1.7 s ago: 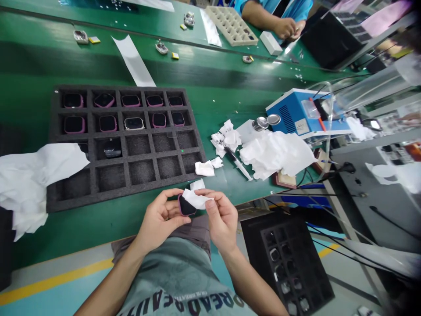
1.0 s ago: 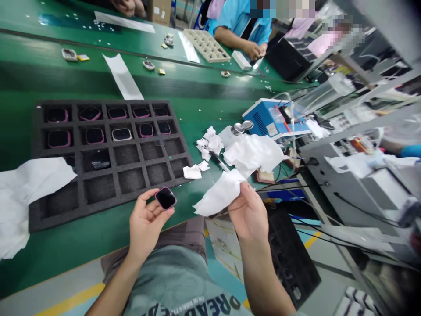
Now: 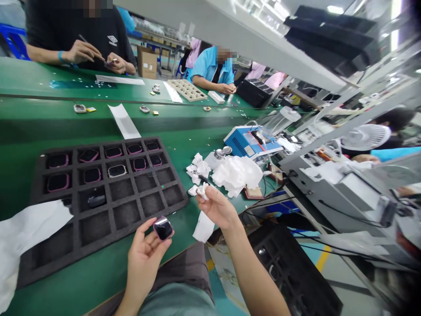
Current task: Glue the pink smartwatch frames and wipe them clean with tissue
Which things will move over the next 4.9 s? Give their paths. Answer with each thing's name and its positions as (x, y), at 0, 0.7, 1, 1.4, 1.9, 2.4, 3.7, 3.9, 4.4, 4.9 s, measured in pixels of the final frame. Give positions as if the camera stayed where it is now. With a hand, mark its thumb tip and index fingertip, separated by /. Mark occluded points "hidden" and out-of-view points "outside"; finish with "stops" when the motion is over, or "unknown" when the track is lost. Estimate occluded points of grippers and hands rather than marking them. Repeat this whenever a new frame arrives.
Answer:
pink smartwatch: (163, 228) (164, 226) (167, 227) (170, 226) (169, 228) (172, 228) (168, 230) (170, 231) (173, 234) (178, 234)
small folded white tissue: (203, 190) (228, 146) (222, 149) (219, 151) (182, 222) (186, 218) (170, 230) (171, 218) (168, 227) (181, 220)
left hand: (171, 236)/(156, 221) (170, 235)/(156, 220) (174, 235)/(159, 219) (177, 234)/(164, 218) (177, 239)/(166, 219) (178, 240)/(169, 218) (178, 240)/(170, 223) (179, 239)/(169, 222) (180, 242)/(174, 224) (180, 243)/(176, 226)
right hand: (205, 187)/(203, 193) (228, 148)/(228, 150) (220, 150)/(223, 152) (219, 150)/(220, 151) (185, 215)/(186, 217) (182, 216)/(183, 222) (170, 228)/(170, 234) (170, 216)/(170, 221) (171, 221)/(170, 225) (177, 219)/(175, 225)

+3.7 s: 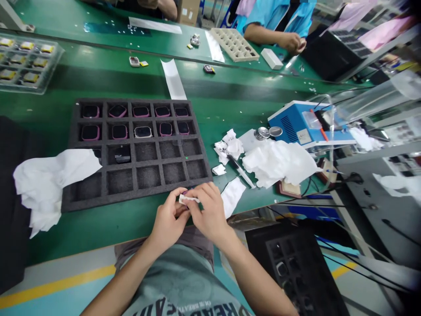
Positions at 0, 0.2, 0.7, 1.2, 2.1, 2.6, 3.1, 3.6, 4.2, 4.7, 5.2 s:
pink smartwatch: (184, 198) (186, 200) (189, 204) (194, 205) (191, 207) (195, 205) (192, 202) (187, 183) stops
small folded white tissue: (187, 199) (189, 188) (185, 196) (199, 194) (191, 202) (202, 194) (206, 190) (208, 183) (209, 185) (219, 185) (225, 187)
left hand: (193, 211)/(187, 193) (194, 210)/(186, 192) (194, 213)/(190, 195) (194, 214)/(192, 197) (194, 215)/(193, 198) (194, 215)/(191, 197) (195, 212)/(187, 194) (181, 196)/(171, 172) (155, 196)/(157, 193) (162, 205)/(160, 197) (163, 197)/(163, 208)
right hand: (187, 198)/(186, 203) (188, 187)/(187, 191) (189, 191)/(187, 195) (195, 191)/(192, 196) (196, 195)/(188, 200) (204, 191)/(199, 194) (204, 189)/(201, 191) (213, 182)/(209, 183) (212, 185)/(209, 185) (220, 186)/(219, 185) (227, 187)/(225, 187)

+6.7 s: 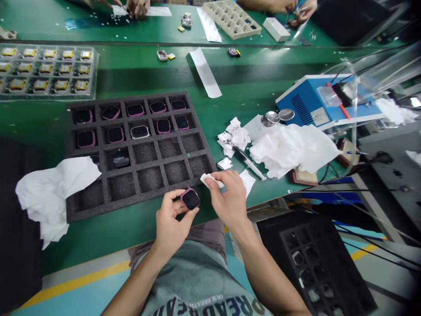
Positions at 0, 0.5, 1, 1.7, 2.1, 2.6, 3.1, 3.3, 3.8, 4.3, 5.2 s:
pink smartwatch: (191, 199) (192, 199) (187, 202) (188, 203) (177, 198) (185, 201) (181, 200) (182, 201) (184, 202) (182, 200) (186, 202)
small folded white tissue: (208, 180) (202, 188) (188, 190) (196, 197) (210, 204) (195, 208) (183, 216) (191, 210) (194, 210) (181, 215) (206, 202)
left hand: (197, 207)/(184, 193) (197, 209)/(185, 196) (196, 210)/(181, 198) (196, 212)/(181, 200) (189, 208)/(169, 196) (194, 213)/(179, 194) stops
right hand: (205, 182)/(204, 186) (200, 187)/(199, 191) (194, 189)/(195, 192) (193, 193)/(194, 199) (207, 200)/(207, 206) (193, 205)/(191, 210) (188, 210)/(185, 214) (189, 207)/(188, 212) (190, 205)/(188, 211) (188, 206)/(185, 212) (205, 199)/(205, 204)

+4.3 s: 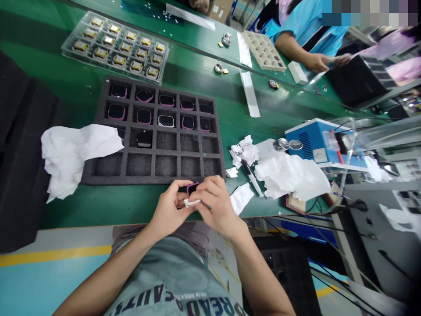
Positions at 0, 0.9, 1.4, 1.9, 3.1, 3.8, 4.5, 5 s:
pink smartwatch: (192, 190) (196, 193) (196, 195) (194, 194) (193, 197) (196, 194) (198, 193) (199, 201)
small folded white tissue: (191, 203) (215, 198) (202, 172) (204, 200) (219, 176) (265, 164) (287, 143) (200, 192)
left hand: (202, 208)/(193, 189) (203, 206)/(192, 187) (202, 207)/(192, 188) (204, 209)/(193, 188) (198, 209)/(195, 184) (203, 203)/(193, 182) (206, 208)/(194, 183) (206, 217)/(202, 187)
right hand: (199, 196)/(195, 201) (214, 195)/(215, 199) (204, 171)/(203, 175) (205, 194)/(205, 199) (218, 172)/(218, 177) (263, 153)/(261, 155) (283, 143)/(281, 146) (201, 188)/(200, 192)

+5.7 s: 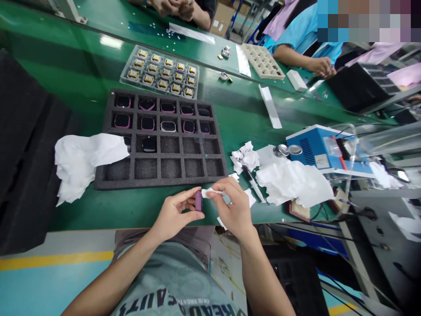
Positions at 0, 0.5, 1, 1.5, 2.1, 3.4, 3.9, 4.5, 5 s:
small folded white tissue: (209, 192) (210, 190) (202, 195) (204, 198) (202, 200) (202, 199) (202, 211) (205, 195) (205, 194)
right hand: (208, 192)/(207, 197) (211, 188)/(211, 193) (203, 194)/(202, 199) (204, 198)/(204, 202) (204, 199)/(198, 204) (203, 200)/(198, 204) (203, 203)/(197, 207) (203, 199)/(200, 203) (205, 192)/(201, 193)

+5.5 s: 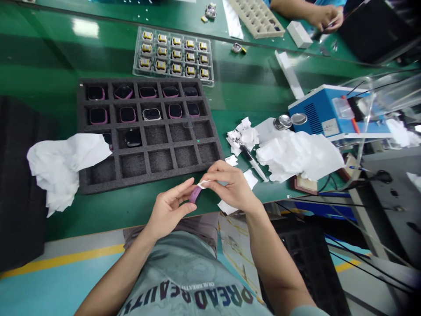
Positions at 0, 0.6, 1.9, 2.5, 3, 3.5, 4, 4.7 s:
small folded white tissue: (203, 184) (198, 197) (191, 201) (200, 198) (201, 198) (209, 184) (202, 197) (212, 191)
left hand: (197, 205)/(194, 179) (197, 204)/(197, 185) (195, 205)/(198, 188) (195, 202)/(197, 184) (192, 198)/(201, 183) (197, 202)/(199, 182) stops
right hand: (203, 183)/(198, 186) (201, 190)/(196, 194) (197, 192)/(190, 196) (199, 197)/(198, 200) (201, 198)/(198, 204) (208, 178)/(207, 184) (201, 196)/(200, 202) (211, 185)/(209, 190)

